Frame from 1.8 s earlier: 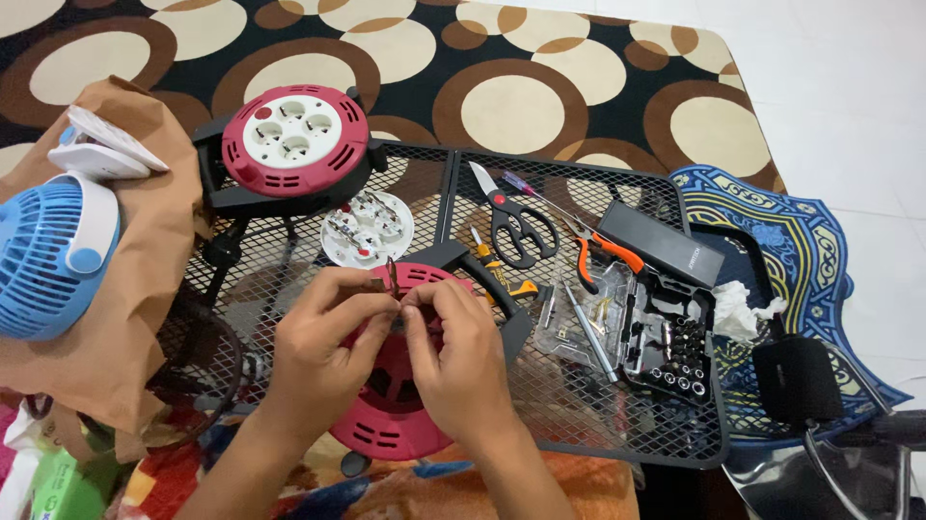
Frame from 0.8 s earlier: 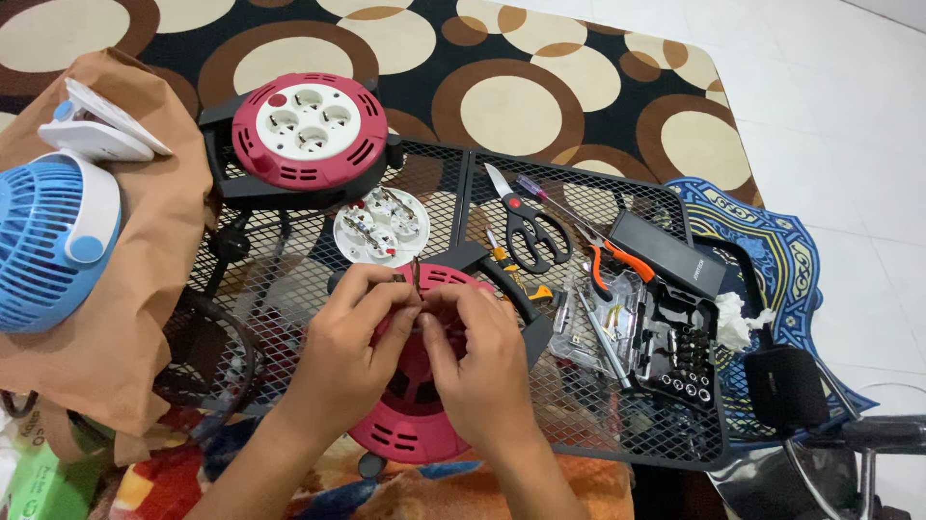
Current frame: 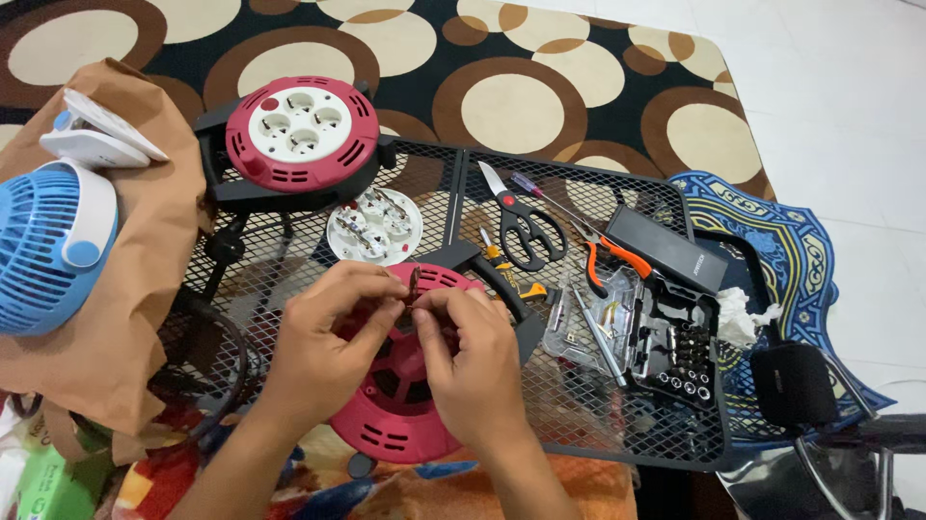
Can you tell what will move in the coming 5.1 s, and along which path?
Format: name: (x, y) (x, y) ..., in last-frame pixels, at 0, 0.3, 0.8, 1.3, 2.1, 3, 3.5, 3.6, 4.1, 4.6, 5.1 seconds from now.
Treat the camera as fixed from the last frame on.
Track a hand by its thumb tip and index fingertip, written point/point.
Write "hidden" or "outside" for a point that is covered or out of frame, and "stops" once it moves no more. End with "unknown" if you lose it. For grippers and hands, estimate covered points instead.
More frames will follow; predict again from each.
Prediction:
brass contact strip with wire: (412, 286) (407, 282) (396, 279) (400, 282) (402, 284) (386, 294) (365, 291) (363, 291) (363, 292) (363, 292) (382, 290)
left hand: (398, 308)/(398, 292) (398, 313)/(398, 296) (389, 309)/(394, 295) (394, 306)/(387, 290) (386, 298)/(382, 284) (376, 301)/(370, 267) (350, 298)/(353, 258) (346, 298)/(349, 259) (346, 299)/(346, 261) (345, 299)/(343, 262) (360, 306)/(362, 276)
right hand: (419, 317)/(423, 311) (418, 311)/(421, 303) (408, 315)/(413, 305) (404, 315)/(419, 302) (420, 316)/(424, 304) (411, 324)/(413, 316) (386, 331)/(394, 322) (385, 329)/(391, 322) (384, 327)/(393, 321) (384, 331)/(391, 321) (392, 321)/(399, 319)

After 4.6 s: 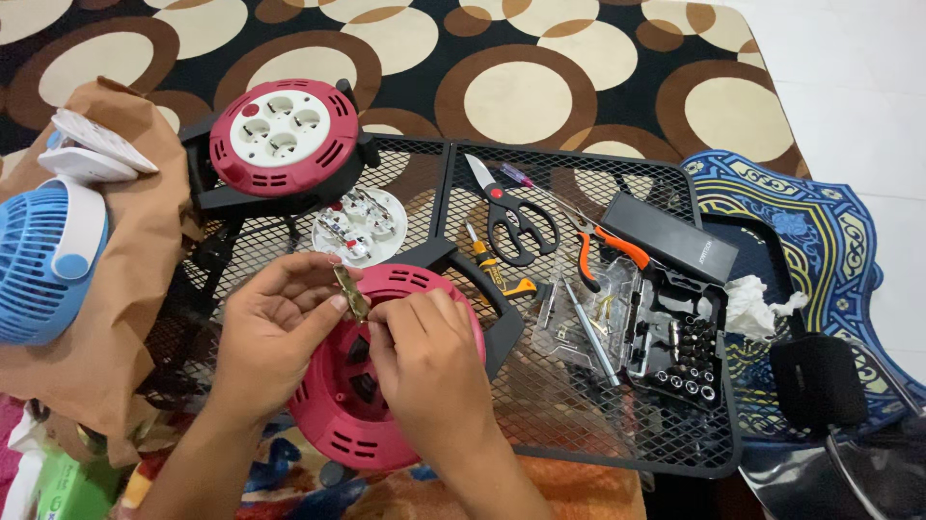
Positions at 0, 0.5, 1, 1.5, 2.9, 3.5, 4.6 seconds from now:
brass contact strip with wire: (352, 293) (370, 290) (387, 287) (388, 287) (397, 286) (394, 286) (381, 292)
left hand: (337, 301)/(334, 263) (352, 307)/(353, 276) (383, 331)/(386, 307) (387, 318)/(379, 304) (381, 318)/(381, 302) (380, 311)/(378, 301) (354, 296)/(361, 303)
right hand: (370, 332)/(377, 322) (378, 322)/(385, 319) (394, 317)/(402, 311) (397, 315)/(405, 312) (397, 315)/(401, 308) (394, 316)/(398, 310) (385, 321)/(389, 314)

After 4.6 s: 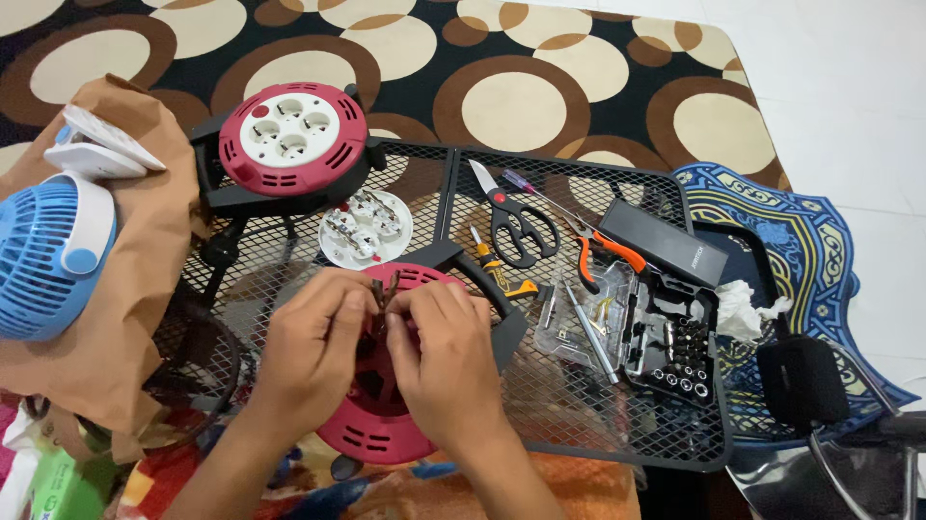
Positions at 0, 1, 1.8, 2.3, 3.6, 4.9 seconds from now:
brass contact strip with wire: (386, 292) (378, 296) (394, 293) (400, 294) (352, 296) (350, 298)
left hand: (360, 296)/(366, 303) (365, 309)/(354, 306) (374, 300)/(371, 302) (386, 299)/(380, 304) (335, 289)/(323, 250) (330, 288)/(316, 251)
right hand: (390, 320)/(394, 313) (376, 322)/(382, 316) (389, 319)/(398, 315) (394, 326)/(402, 321) (377, 329)/(380, 324) (374, 332)/(380, 326)

